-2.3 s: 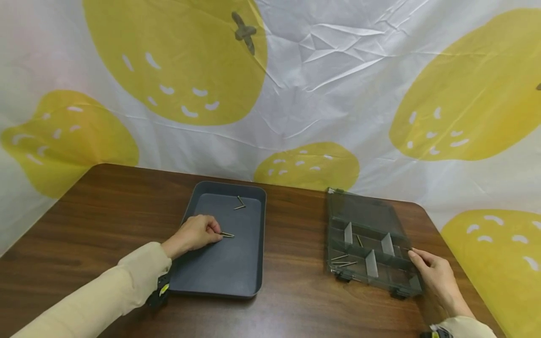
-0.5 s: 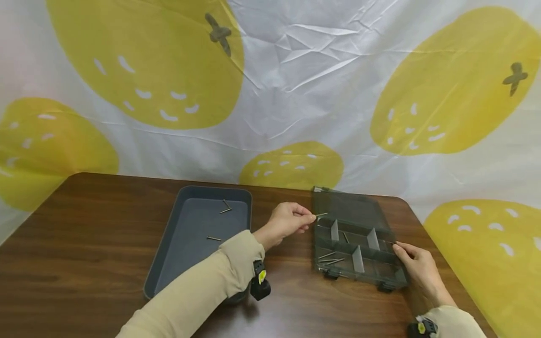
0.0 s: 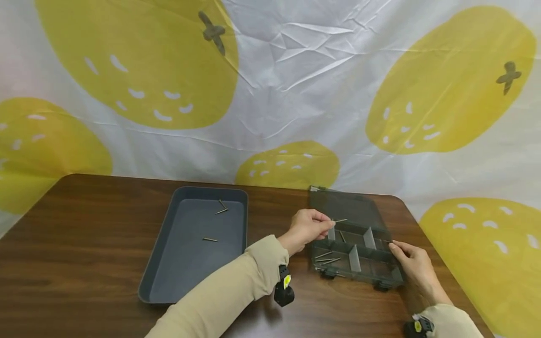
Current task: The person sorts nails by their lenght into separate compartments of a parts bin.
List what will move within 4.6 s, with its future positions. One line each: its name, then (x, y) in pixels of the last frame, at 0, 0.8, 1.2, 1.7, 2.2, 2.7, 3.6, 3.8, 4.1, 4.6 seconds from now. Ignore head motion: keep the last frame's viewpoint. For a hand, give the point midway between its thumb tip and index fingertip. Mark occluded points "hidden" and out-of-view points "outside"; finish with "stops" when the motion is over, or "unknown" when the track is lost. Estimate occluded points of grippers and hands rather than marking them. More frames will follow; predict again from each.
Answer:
brass nail: hidden (349, 226) (350, 233) (344, 237) stops

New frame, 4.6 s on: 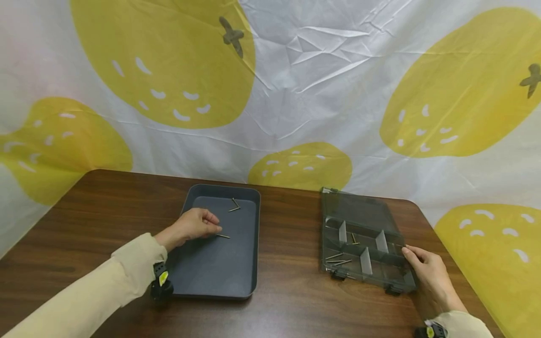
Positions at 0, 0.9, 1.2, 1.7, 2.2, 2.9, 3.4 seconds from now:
brass nail: (222, 236) (224, 237) (224, 238) (224, 238) (235, 219) (289, 206) (318, 210)
left hand: (226, 225) (225, 233) (224, 235) (226, 236) (235, 220) (286, 209) (313, 212)

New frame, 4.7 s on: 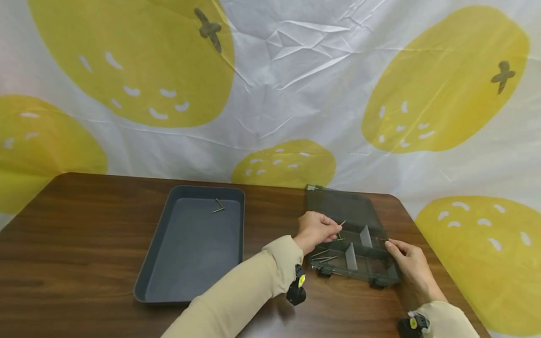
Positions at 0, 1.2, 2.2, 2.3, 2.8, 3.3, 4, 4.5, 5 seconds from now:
brass nail: (218, 210) (218, 210) (218, 210) (218, 210) (218, 210) (218, 210) (219, 210) (218, 209) (229, 192)

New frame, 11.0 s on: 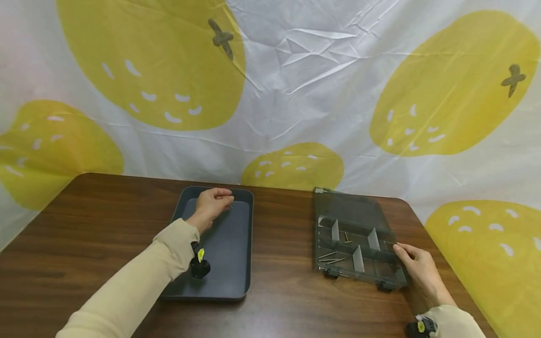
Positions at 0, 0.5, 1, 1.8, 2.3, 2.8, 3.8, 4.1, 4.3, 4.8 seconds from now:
brass nail: hidden (228, 204) (228, 204) (229, 204) (230, 204) (231, 206) (234, 207) (233, 203) (233, 202) (235, 189)

